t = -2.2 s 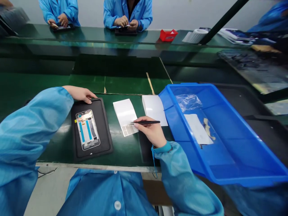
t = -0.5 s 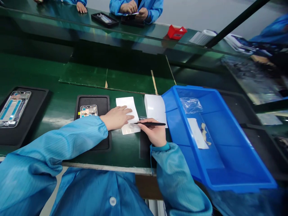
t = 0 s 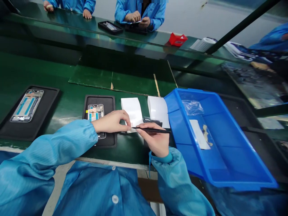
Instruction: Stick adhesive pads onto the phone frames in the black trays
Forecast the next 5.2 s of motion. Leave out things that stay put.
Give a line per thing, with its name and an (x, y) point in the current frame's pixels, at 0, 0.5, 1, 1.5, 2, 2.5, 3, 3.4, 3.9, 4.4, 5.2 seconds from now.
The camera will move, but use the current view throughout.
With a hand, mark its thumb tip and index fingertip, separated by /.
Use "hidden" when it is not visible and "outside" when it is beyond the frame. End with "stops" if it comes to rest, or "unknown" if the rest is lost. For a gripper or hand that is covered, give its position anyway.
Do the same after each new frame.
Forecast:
black tweezers: (153, 130) (143, 131) (139, 129) (117, 113) (112, 112) (112, 113) (112, 113) (112, 112) (113, 113) (112, 113) (114, 111)
small adhesive pad: (131, 128) (121, 131) (118, 129) (101, 118) (97, 117) (97, 116) (97, 116) (97, 116) (97, 116) stops
left hand: (128, 127)/(130, 128) (119, 127)/(121, 129) (109, 119)/(112, 116) (89, 127)/(90, 118) (92, 126)/(92, 118) (92, 126)/(93, 119) (92, 126)/(92, 119) (92, 126)/(93, 119) (92, 126)/(93, 119) (93, 127)/(95, 117) (94, 126)/(99, 118)
right hand: (136, 128)/(139, 127) (127, 131)/(130, 129) (125, 128)/(128, 127) (103, 115)/(107, 114) (101, 115)/(104, 114) (101, 115)/(103, 114) (101, 115)/(103, 114) (101, 114)/(103, 114) (101, 115)/(103, 115) (101, 115)/(103, 115) (103, 112)/(105, 111)

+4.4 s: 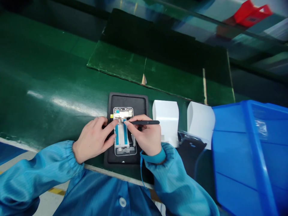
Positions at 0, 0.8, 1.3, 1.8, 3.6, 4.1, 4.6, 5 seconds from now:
black tweezers: (143, 122) (147, 120) (145, 119) (157, 121) hidden (143, 129) (154, 133) (158, 131)
black tray with phone frame: (127, 130) (128, 133) (130, 135) (100, 127) hidden (51, 99) stops
left hand: (113, 134)/(116, 121) (115, 134)/(121, 122) (111, 138)/(115, 123) (81, 113)/(77, 112) unknown
right hand: (127, 122)/(129, 121) (131, 119)/(133, 118) (130, 119)/(132, 117) (142, 117)/(143, 114) unknown

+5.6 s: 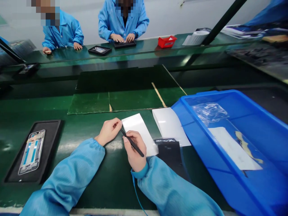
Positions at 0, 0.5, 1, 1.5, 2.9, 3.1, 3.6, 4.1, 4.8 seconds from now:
black tray with phone frame: (125, 44) (125, 44) (125, 44) (125, 44) (125, 44) (125, 44) (125, 44) (125, 44) (135, 87)
left hand: (121, 123)/(121, 127) (124, 124)/(122, 129) (125, 126)/(123, 129) (123, 127)/(124, 129) (123, 126)/(124, 130) (123, 126)/(125, 130) (123, 126)/(125, 131) (123, 126)/(124, 130) (128, 98)/(127, 96)

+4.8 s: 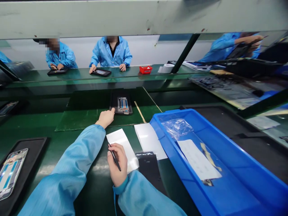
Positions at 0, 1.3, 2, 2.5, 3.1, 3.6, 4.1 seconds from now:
black tweezers: (114, 157) (150, 156) (171, 176) (159, 184) (172, 176) (132, 159) (133, 160)
black tray with phone frame: (122, 104) hidden (75, 198) (78, 187) (79, 184) stops
black plastic film sheet: (148, 172) (148, 172) (148, 172) (137, 178) (141, 183) (137, 186) (137, 186)
right hand: (110, 153)/(109, 150) (144, 156)/(145, 152) (155, 174)/(160, 173) (148, 181)/(149, 178) (160, 171)/(161, 169) (123, 162)/(124, 159) (126, 161)/(125, 158)

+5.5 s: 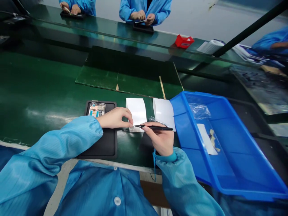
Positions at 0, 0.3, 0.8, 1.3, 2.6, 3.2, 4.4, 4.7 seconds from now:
black tweezers: (155, 128) (151, 127) (148, 126) (137, 118) (115, 114) stops
black tray with phone frame: (99, 130) (99, 130) (99, 130) (101, 129) (106, 131) stops
small adhesive pad: (133, 126) (128, 125) (127, 124) (117, 118) (99, 115) stops
left hand: (132, 125)/(133, 125) (127, 123)/(129, 124) (123, 118)/(125, 115) (88, 122)/(92, 114) (94, 118)/(96, 116) (94, 118)/(96, 116) (93, 118)/(97, 116) (95, 119)/(99, 117)
right hand: (143, 126)/(144, 125) (140, 126)/(141, 124) (137, 123)/(139, 123) (126, 116)/(128, 117) (106, 115)/(107, 114) stops

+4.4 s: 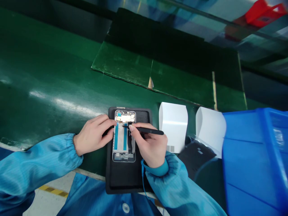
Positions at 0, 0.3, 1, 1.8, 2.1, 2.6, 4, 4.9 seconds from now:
black tweezers: (146, 130) (146, 130) (149, 130) (151, 128) (156, 126) (191, 141) (183, 148) (207, 154)
black tray with phone frame: (129, 149) (129, 150) (132, 154) (138, 164) (149, 192) (104, 186) hidden hidden
black tray with phone frame: (183, 47) (183, 47) (183, 47) (183, 47) (183, 47) (183, 47) (132, 60) (118, 130)
left hand: (113, 128)/(117, 125) (115, 131)/(120, 125) (113, 131)/(121, 123) (112, 132)/(117, 124) (110, 124)/(103, 123) (73, 103)/(66, 108) (106, 59)/(96, 41) (164, 130)/(165, 129)
right hand: (131, 127)/(132, 126) (131, 126)/(132, 125) (135, 125)/(135, 125) (136, 124)/(136, 123) (143, 120)/(141, 118) (178, 136)/(173, 130) (173, 142)/(171, 140) (191, 149)/(188, 145)

